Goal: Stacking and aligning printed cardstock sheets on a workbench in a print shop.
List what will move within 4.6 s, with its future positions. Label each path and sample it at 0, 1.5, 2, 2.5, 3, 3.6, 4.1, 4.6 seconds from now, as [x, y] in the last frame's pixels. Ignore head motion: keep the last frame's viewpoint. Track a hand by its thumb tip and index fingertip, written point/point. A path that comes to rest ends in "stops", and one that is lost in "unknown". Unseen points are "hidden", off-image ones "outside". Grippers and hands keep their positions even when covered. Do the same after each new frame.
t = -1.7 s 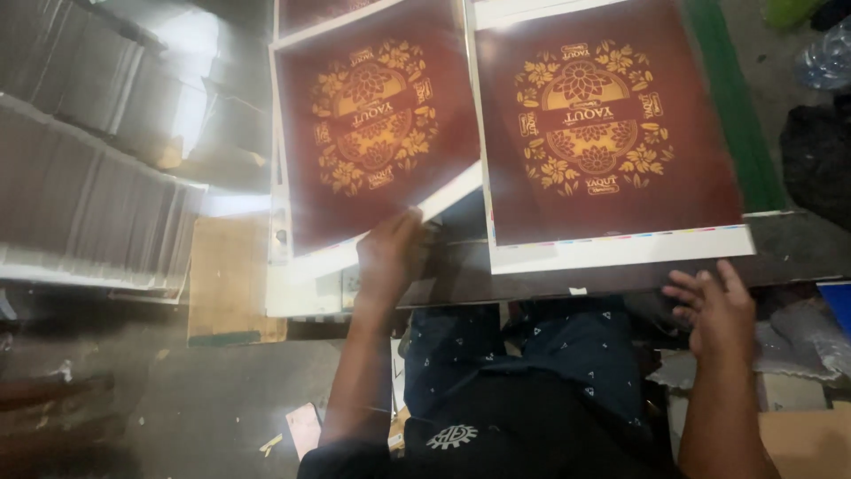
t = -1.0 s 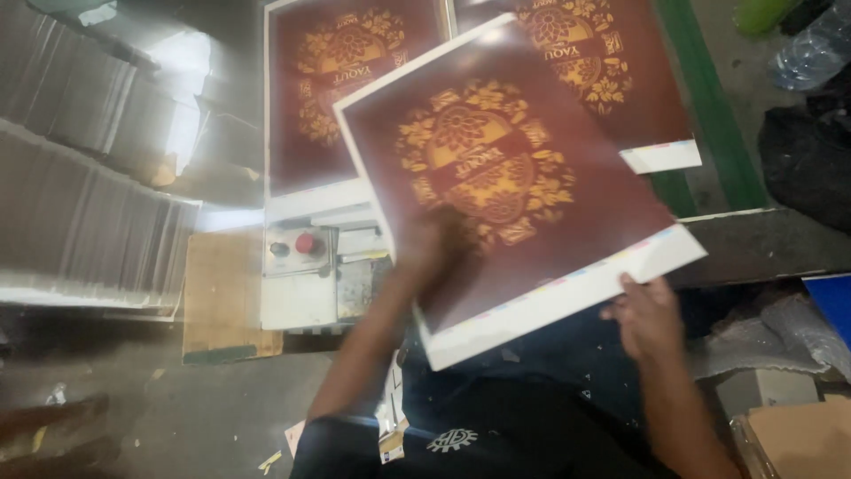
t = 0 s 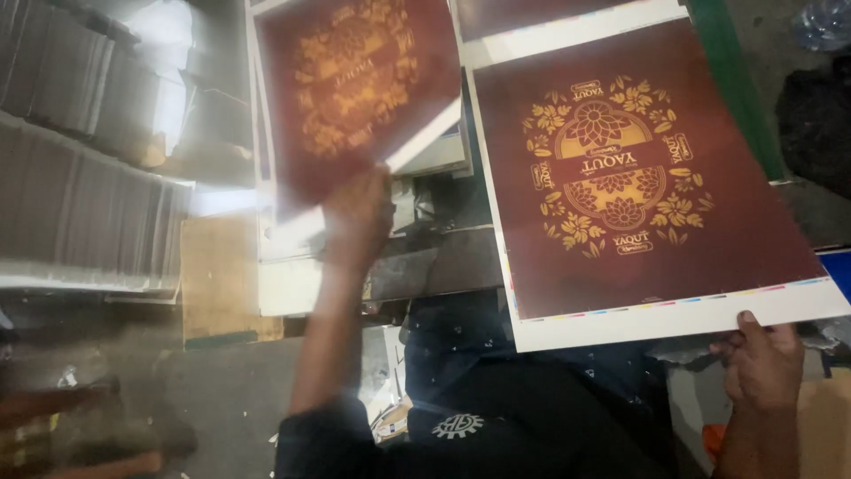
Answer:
maroon and gold printed sheet: [612, 173] [578, 20] [578, 20] [578, 20] hidden hidden hidden hidden
maroon and gold printed sheet: [356, 85] [524, 160] [622, 183] [610, 175] [585, 120] [567, 9] stops
maroon and gold printed sheet: hidden [337, 44] [348, 57] [354, 100] [356, 112] [448, 160] [595, 173] [626, 180]
maroon and gold printed sheet: hidden hidden hidden hidden hidden [341, 53] [341, 53] [345, 71]
left hand: [391, 193]/[384, 177] [423, 178]/[418, 171] [390, 165]/[382, 154] [392, 195]/[395, 188] [423, 226]/[407, 200] [548, 294]/[542, 279] [411, 184]/[397, 145] [363, 139]/[364, 140]
right hand: [743, 312]/[749, 299] [664, 268]/[665, 247] [751, 313]/[754, 303] [731, 308]/[734, 296] [684, 243]/[682, 230] [568, 264]/[558, 256] [722, 301]/[730, 281] [747, 320]/[752, 305]

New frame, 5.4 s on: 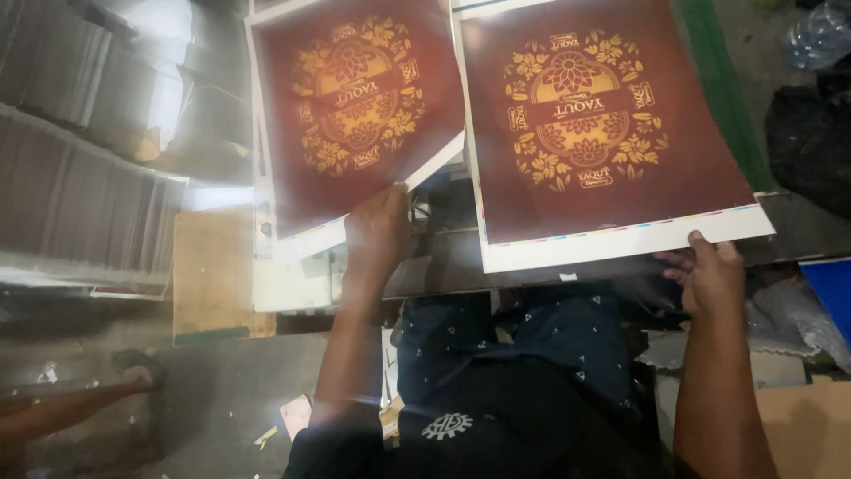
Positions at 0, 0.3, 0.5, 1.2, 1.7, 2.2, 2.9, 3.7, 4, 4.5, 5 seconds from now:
maroon and gold printed sheet: [588, 120] [588, 78] [588, 78] [588, 78] [588, 78] hidden hidden hidden hidden hidden hidden
maroon and gold printed sheet: [356, 104] [369, 106] [428, 138] [587, 156] [633, 179] [599, 148] [566, 20] [566, 20] [566, 20] hidden hidden
maroon and gold printed sheet: hidden hidden [358, 30] [358, 30] [351, 59] [362, 100] [442, 151] [623, 188] [630, 190] [602, 163] [562, 22]
maroon and gold printed sheet: hidden hidden hidden hidden hidden hidden [351, 46] [351, 46] [358, 59] [372, 109] [384, 128]
left hand: [404, 199]/[404, 192] [433, 215]/[429, 203] [514, 252]/[508, 245] [412, 186]/[388, 146] [363, 137]/[362, 140] [397, 207]/[398, 198] [523, 278]/[515, 271] [409, 190]/[392, 153] [363, 139]/[369, 142] [403, 208]/[404, 203] [441, 226]/[437, 217]
right hand: [694, 239]/[695, 225] [668, 261]/[678, 247] [571, 273]/[567, 252] [713, 294]/[715, 279] [748, 327]/[753, 309] [695, 282]/[700, 265] [572, 280]/[567, 259] [743, 314]/[749, 299] [745, 326]/[752, 310] [696, 288]/[703, 274] [670, 269]/[682, 255]

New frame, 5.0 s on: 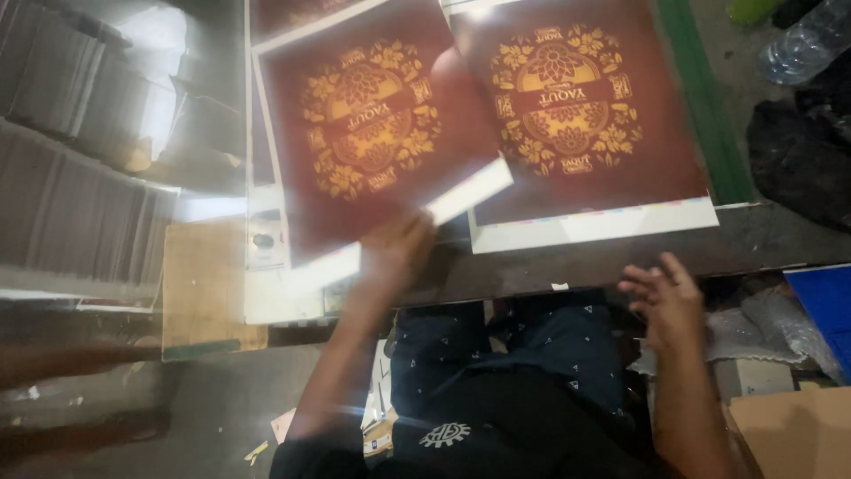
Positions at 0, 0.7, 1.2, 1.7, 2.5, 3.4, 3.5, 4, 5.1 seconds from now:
maroon and gold printed sheet: [372, 128] [517, 171] [613, 192] [597, 186] [543, 29] [543, 29] [543, 29] [543, 29] hidden
maroon and gold printed sheet: hidden [341, 68] [347, 78] [354, 114] [381, 142] [596, 183] [606, 185] [597, 186] [550, 50]
maroon and gold printed sheet: hidden hidden hidden hidden [346, 77] [346, 77] [346, 77] [349, 99] [449, 166]
left hand: [431, 229]/[426, 219] [417, 182]/[413, 181] [398, 185]/[372, 164] [387, 210]/[390, 201] [457, 244]/[452, 241] [405, 192]/[393, 156] [405, 191]/[392, 160] [384, 182]/[380, 186] [553, 305]/[536, 291]
right hand: [655, 271]/[666, 257] [645, 281]/[644, 265] [734, 328]/[734, 318] [706, 321]/[708, 312] [624, 271]/[628, 254] [717, 311]/[724, 295] [723, 316]/[730, 303] [708, 321]/[710, 307] [561, 282]/[545, 272]

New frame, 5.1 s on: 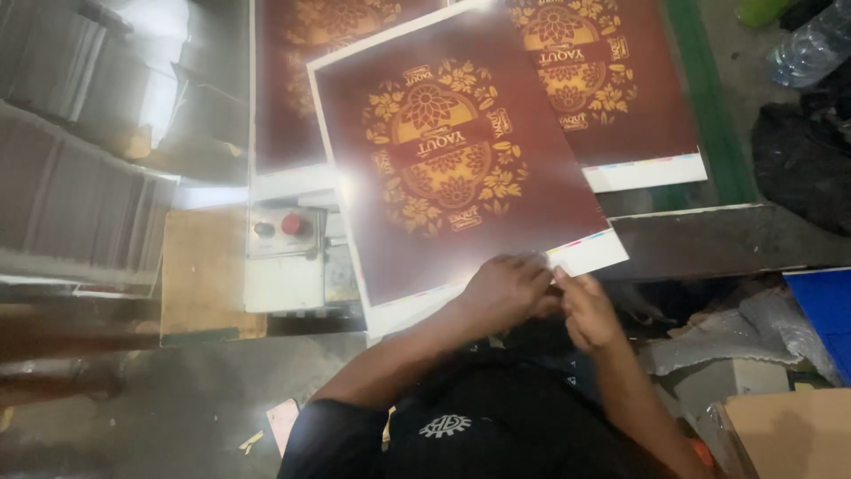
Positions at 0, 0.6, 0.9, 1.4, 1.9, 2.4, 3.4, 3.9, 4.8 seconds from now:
maroon and gold printed sheet: [449, 157] [594, 187] [607, 185] [587, 177] [579, 117] [567, 43] [567, 43] hidden hidden
maroon and gold printed sheet: [326, 37] [326, 37] [346, 66] [347, 96] [360, 112] [453, 155] [610, 182] [591, 170] [547, 21]
maroon and gold printed sheet: hidden hidden hidden hidden hidden [336, 32] [346, 69] [356, 109] [450, 159]
left hand: [552, 299]/[536, 284] [410, 187]/[397, 149] [398, 167]/[387, 162] [393, 208]/[396, 198] [416, 213]/[411, 201] [546, 289]/[529, 277] [373, 132]/[375, 139] [414, 220]/[407, 199] [553, 301]/[543, 281]
right hand: [561, 276]/[545, 267] [721, 317]/[724, 302] [731, 327]/[734, 312] [703, 316]/[703, 304] [681, 240]/[682, 225] [559, 274]/[542, 267] [728, 322]/[727, 305] [704, 308]/[705, 291] [557, 275]/[546, 262]

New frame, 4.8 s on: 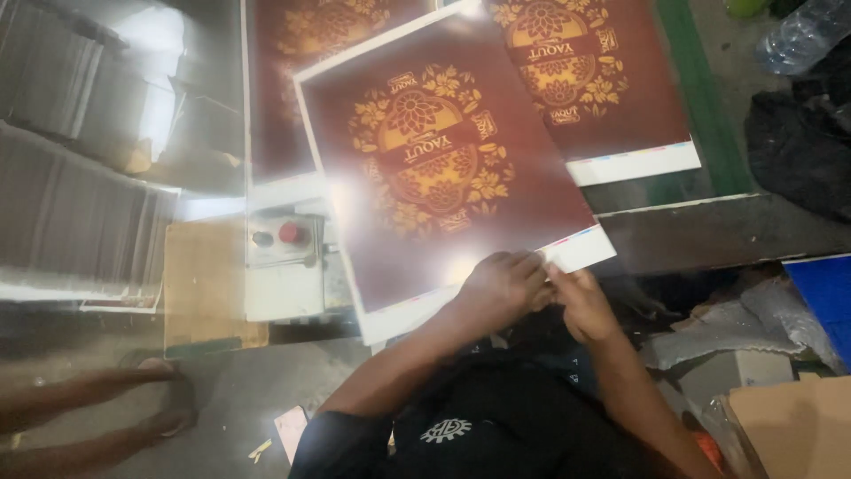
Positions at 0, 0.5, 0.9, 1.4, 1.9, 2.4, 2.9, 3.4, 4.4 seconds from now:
maroon and gold printed sheet: [436, 157] [552, 167] [585, 174] [554, 159] [551, 79] [551, 79] [551, 79] [551, 79] hidden
maroon and gold printed sheet: [322, 37] [322, 37] [334, 66] [340, 102] [354, 110] [436, 154] [575, 175] [605, 181] [543, 17]
maroon and gold printed sheet: hidden hidden hidden hidden hidden [323, 51] [323, 51] [327, 68] [350, 131]
left hand: [548, 296]/[538, 276] [410, 184]/[396, 148] [372, 156]/[372, 158] [405, 209]/[401, 199] [401, 217]/[402, 202] [540, 284]/[530, 263] [400, 185]/[389, 152] [360, 145]/[362, 150] [435, 226]/[429, 217]
right hand: [553, 270]/[541, 257] [701, 287]/[703, 269] [734, 315]/[740, 300] [710, 299]/[713, 285] [686, 249]/[691, 237] [558, 263]/[544, 259] [715, 295]/[719, 280] [735, 313]/[739, 297] [660, 258]/[669, 244]

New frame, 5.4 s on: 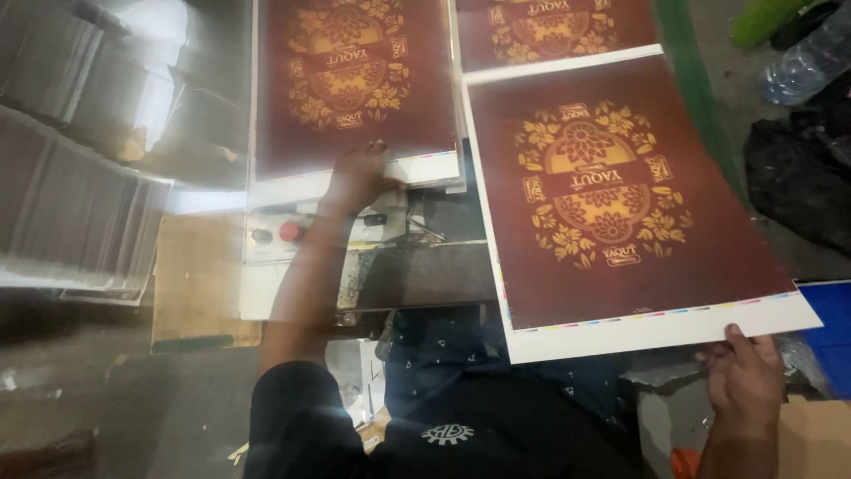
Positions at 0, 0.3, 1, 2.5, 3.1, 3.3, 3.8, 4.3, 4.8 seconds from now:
maroon and gold printed sheet: [605, 193] [610, 194] [577, 157] outside stops
maroon and gold printed sheet: [348, 69] [344, 69] [357, 118] [450, 152] [597, 163] [589, 169] [576, 120] [567, 17] [567, 17]
maroon and gold printed sheet: hidden hidden hidden [317, 36] [317, 36] [341, 48] [334, 70] [315, 57] [437, 154]
left hand: [400, 186]/[391, 150] [368, 142]/[370, 145] [401, 213]/[397, 203] [435, 225]/[432, 202] [398, 195]/[386, 158] [384, 176]/[374, 165] [379, 207]/[373, 180] [351, 159]/[354, 155] [494, 261]/[487, 237]
right hand: [728, 326]/[731, 312] [726, 333]/[728, 319] [673, 273]/[677, 261] [577, 256]/[574, 246] [699, 296]/[704, 278] [698, 303]/[702, 292] [663, 232]/[666, 221] [611, 238]/[613, 223] [553, 242]/[546, 237]

